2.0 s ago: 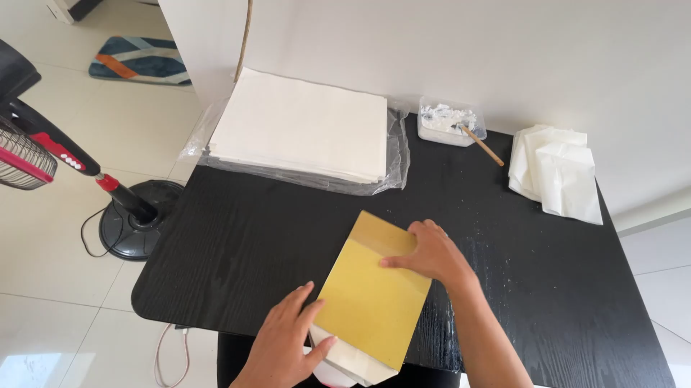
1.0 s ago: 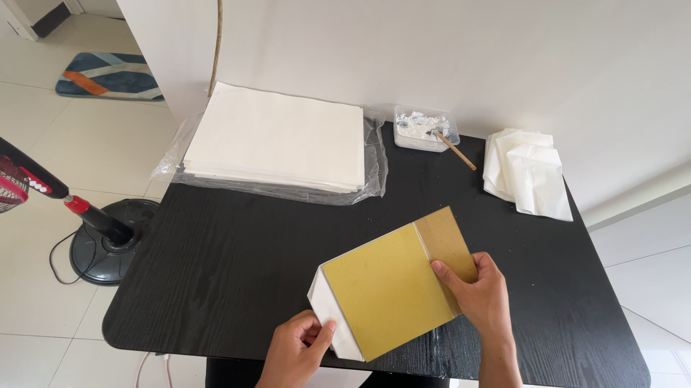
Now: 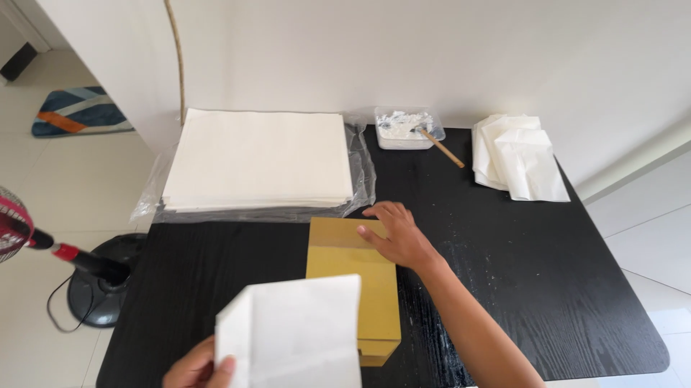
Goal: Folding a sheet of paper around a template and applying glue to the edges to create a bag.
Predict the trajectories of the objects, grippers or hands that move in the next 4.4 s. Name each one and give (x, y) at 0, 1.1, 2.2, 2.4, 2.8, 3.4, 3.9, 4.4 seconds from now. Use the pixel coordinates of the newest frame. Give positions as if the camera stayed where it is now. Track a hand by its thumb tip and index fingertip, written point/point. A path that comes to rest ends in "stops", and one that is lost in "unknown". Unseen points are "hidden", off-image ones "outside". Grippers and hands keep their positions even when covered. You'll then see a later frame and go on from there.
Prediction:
yellow cardboard template: (354, 269) hidden (372, 331) (367, 386) (352, 320) (334, 271) stops
folded white paper bag: (292, 334) (535, 182) (547, 189) stops
right hand: (361, 230)/(364, 215) (561, 183)/(573, 187) (399, 340)/(413, 309) (410, 343)/(422, 304) (373, 320)/(392, 283) (364, 216)/(363, 198) (364, 193)/(341, 185) (354, 209)/(349, 200)

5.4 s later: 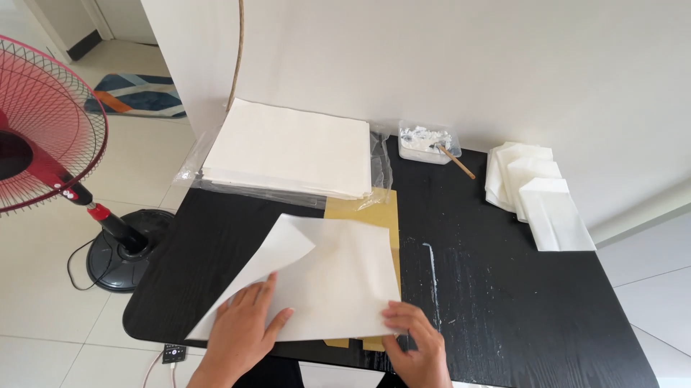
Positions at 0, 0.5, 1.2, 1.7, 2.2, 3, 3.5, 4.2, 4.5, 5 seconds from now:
yellow cardboard template: (365, 213) (365, 213) (355, 244) (355, 264) (358, 264) (357, 260) (353, 258) (350, 246) stops
white paper sheet: (318, 282) (263, 287) (266, 305) (307, 300) (308, 298) (309, 292) stops
left hand: (291, 310)/(274, 270) (256, 307)/(219, 258) (250, 327)/(244, 270) (305, 305)/(294, 272) (302, 296)/(302, 269) (307, 289)/(306, 262) stops
right hand: (386, 331)/(382, 324) (339, 375)/(344, 352) (406, 286)/(405, 283) (383, 325)/(384, 323) (382, 326)/(383, 324) (381, 322)/(382, 321) (378, 320)/(380, 320) (379, 308)/(379, 309) (378, 307)/(377, 307) (377, 315)/(375, 316)

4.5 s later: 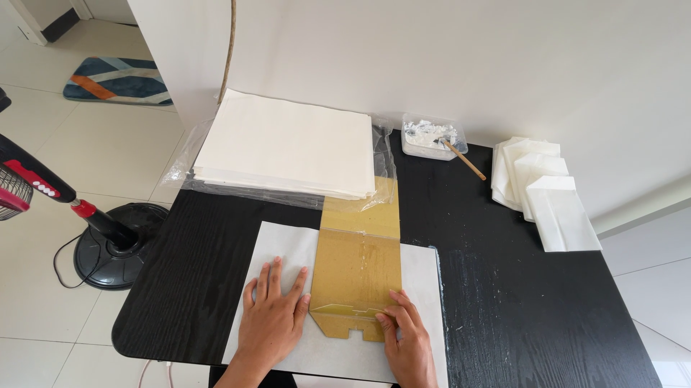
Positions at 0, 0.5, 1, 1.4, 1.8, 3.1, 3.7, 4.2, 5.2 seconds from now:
yellow cardboard template: (357, 262) (354, 262) (356, 265) (359, 267) (357, 274) (393, 271) stops
white paper sheet: (309, 297) (307, 299) (308, 299) (297, 296) (293, 302) (310, 301) (337, 356) (345, 311) (355, 315)
left hand: (307, 298)/(305, 269) (305, 295)/(305, 269) (310, 299)/(305, 270) (287, 303)/(257, 271) (280, 316)/(259, 280) (275, 253)/(296, 243) (331, 252)/(316, 240) (342, 279)/(334, 246) (359, 283)/(347, 245)
right hand: (382, 317)/(382, 316) (382, 326)/(380, 326) (379, 332)/(379, 331) (366, 339)/(388, 346) (371, 337)/(370, 319) (366, 342)/(372, 315) (381, 335)/(369, 324) (370, 347)/(367, 328) (376, 342)/(371, 318)

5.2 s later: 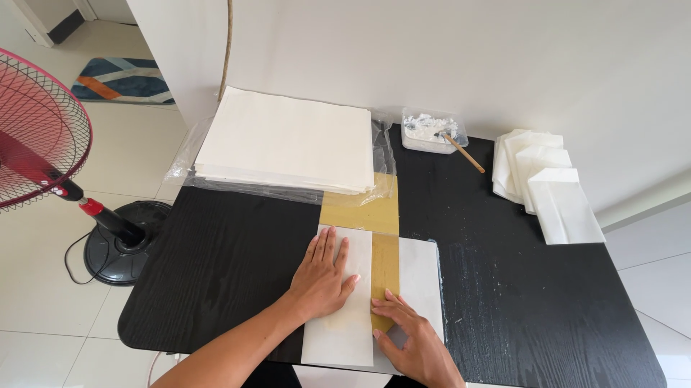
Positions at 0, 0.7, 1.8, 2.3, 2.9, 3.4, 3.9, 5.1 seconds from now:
left hand: (358, 276)/(346, 239) (367, 302)/(351, 248) (354, 348)/(324, 289) (301, 384)/(305, 366) (361, 314)/(356, 259) (363, 323)/(357, 258) (361, 323)/(357, 260) (372, 300)/(369, 256)
right hand: (374, 333)/(370, 310) (365, 333)/(371, 309) (361, 292)/(377, 294) (361, 294)/(378, 294) (366, 287)/(386, 257) (400, 261)/(423, 262) (402, 264)/(399, 278) (379, 282)/(375, 280)

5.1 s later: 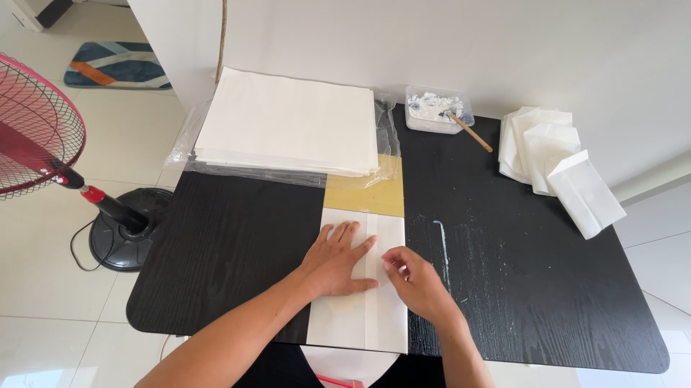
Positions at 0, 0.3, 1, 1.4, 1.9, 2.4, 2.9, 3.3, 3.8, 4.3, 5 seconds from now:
wooden glue brush: (471, 133) (471, 133) (471, 133) (471, 133) (471, 133) (471, 133) (471, 133) (471, 133) (471, 133) (471, 133) (488, 112)
left hand: (380, 284)/(377, 240) (379, 286)/(376, 237) (377, 298)/(377, 237) (378, 300)/(376, 234) (379, 302)/(373, 235) (376, 300)/(375, 232) (380, 290)/(371, 227) (377, 307)/(377, 233) (375, 315)/(379, 235) (369, 323)/(386, 247) (362, 283)/(364, 261)
right hand: (387, 266)/(383, 264) (400, 287)/(399, 263) (401, 358)/(405, 301) (403, 291)/(399, 265) (400, 260)/(402, 233) (404, 369)/(406, 302) (400, 348)/(405, 315) (443, 347)/(467, 327) (461, 329)/(478, 314) (525, 190)/(541, 171) (491, 109)/(488, 109)

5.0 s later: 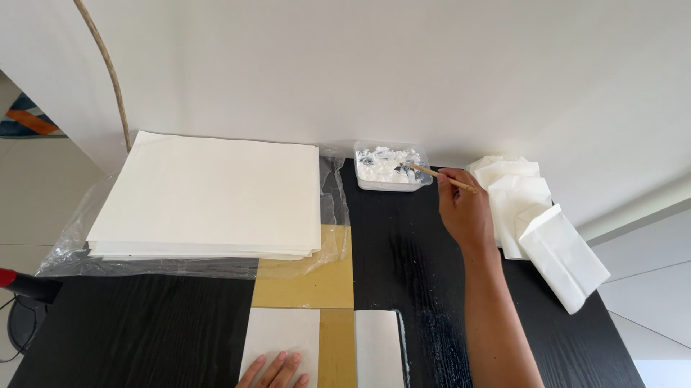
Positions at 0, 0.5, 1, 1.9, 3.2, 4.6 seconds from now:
wooden glue brush: (441, 177) (449, 176) (549, 269) (525, 385) (494, 370) outside
left hand: outside/(305, 370) (314, 387)/(310, 371) (351, 382)/(338, 346) (377, 383)/(388, 336) (376, 385)/(389, 335) (378, 383)/(384, 325)
right hand: (442, 177)/(439, 175) (452, 179)/(447, 174) (579, 262)/(563, 269) (478, 365)/(467, 360) (455, 362)/(445, 362) (466, 376)/(456, 375)

